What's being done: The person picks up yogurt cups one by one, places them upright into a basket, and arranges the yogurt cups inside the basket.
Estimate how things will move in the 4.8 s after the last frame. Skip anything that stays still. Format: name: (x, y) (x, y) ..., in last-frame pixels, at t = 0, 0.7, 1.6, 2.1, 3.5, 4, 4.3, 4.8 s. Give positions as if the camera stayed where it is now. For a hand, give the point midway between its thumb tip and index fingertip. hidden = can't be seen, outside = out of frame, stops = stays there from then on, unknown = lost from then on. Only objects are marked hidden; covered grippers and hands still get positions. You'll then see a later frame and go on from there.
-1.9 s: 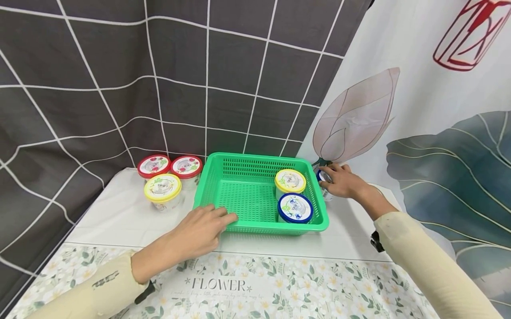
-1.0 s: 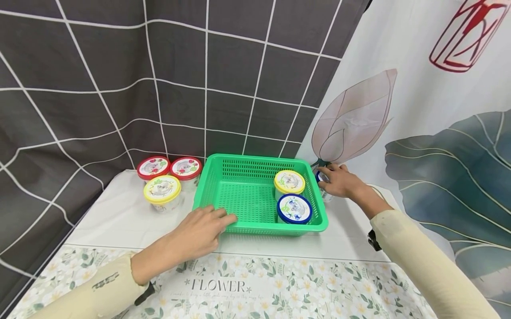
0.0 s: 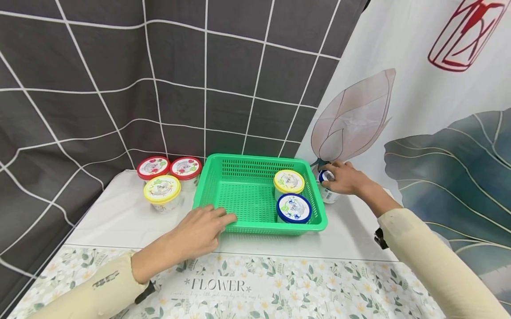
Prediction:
blue-lidded yogurt cup: (329, 185) (330, 180) (331, 171) (330, 167) (307, 165) (298, 166) (292, 167) (285, 171)
right hand: (327, 175) (329, 169) (330, 161) (330, 158) (307, 157) (297, 159) (291, 161) (281, 162)

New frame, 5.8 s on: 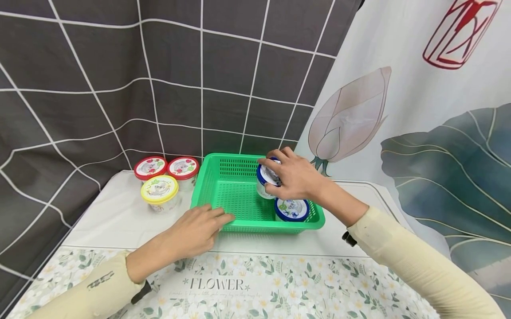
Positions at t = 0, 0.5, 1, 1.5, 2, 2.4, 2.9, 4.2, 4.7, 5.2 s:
blue-lidded yogurt cup: (269, 177) (259, 185) (253, 195) (251, 199) (253, 202) (253, 203) stops
left hand: (230, 223) (229, 223) (230, 223) (229, 223) (229, 223) (229, 223) (229, 224) (199, 183) (185, 183) (181, 191)
right hand: (266, 172) (255, 183) (247, 193) (246, 199) (247, 202) (247, 204) (247, 205) (272, 204) (290, 213) (304, 230)

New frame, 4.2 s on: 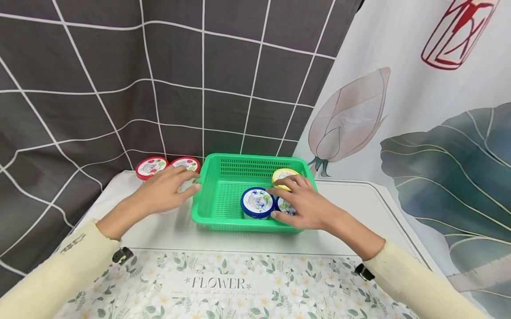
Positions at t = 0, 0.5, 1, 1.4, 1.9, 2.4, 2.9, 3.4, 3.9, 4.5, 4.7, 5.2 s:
yellow-lidded yogurt cup: (163, 193) (163, 193) (166, 193) (166, 192) (165, 192) (164, 192) (164, 194) (165, 196) (164, 192) (163, 182) (164, 179) (169, 172)
left hand: (201, 183) (187, 183) (182, 191) (182, 193) (176, 195) (176, 197) (177, 199) (177, 201) (176, 197) (176, 185) (177, 183) (181, 176)
right hand: (273, 204) (291, 212) (305, 229) stops

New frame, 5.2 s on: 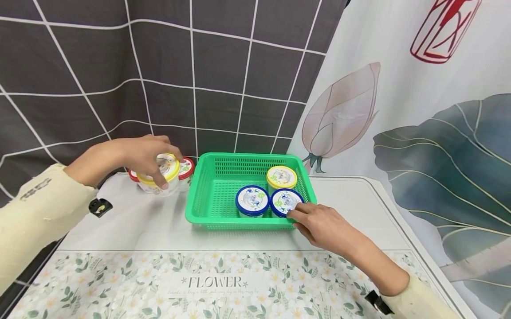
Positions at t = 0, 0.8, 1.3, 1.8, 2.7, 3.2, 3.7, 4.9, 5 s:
yellow-lidded yogurt cup: (161, 173) (184, 174) (199, 179) (206, 181) (212, 188) (214, 191) (216, 194) (220, 199) (220, 199)
left hand: (174, 177) (199, 179) (211, 186) (218, 189) (225, 194) (227, 196) (229, 196) (234, 203) (234, 202)

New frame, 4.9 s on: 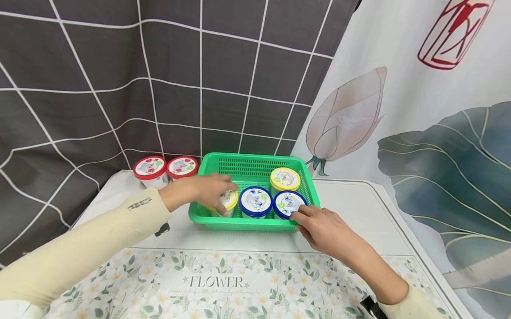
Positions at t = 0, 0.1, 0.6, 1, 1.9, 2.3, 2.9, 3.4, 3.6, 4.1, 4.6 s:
left hand: (237, 203) (237, 203) (238, 205) (238, 205) (236, 196) (228, 186) (205, 171) (185, 165) (182, 165) (173, 172) (164, 172)

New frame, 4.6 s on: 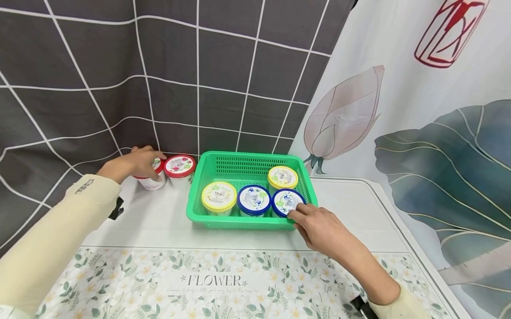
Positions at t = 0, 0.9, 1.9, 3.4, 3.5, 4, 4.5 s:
red-lidded yogurt cup: (150, 173) (150, 172) (143, 173) (138, 158) (140, 157) (150, 154) (161, 150)
left hand: (161, 170) (160, 168) (154, 169) (152, 156) (154, 155) (163, 152) (177, 148)

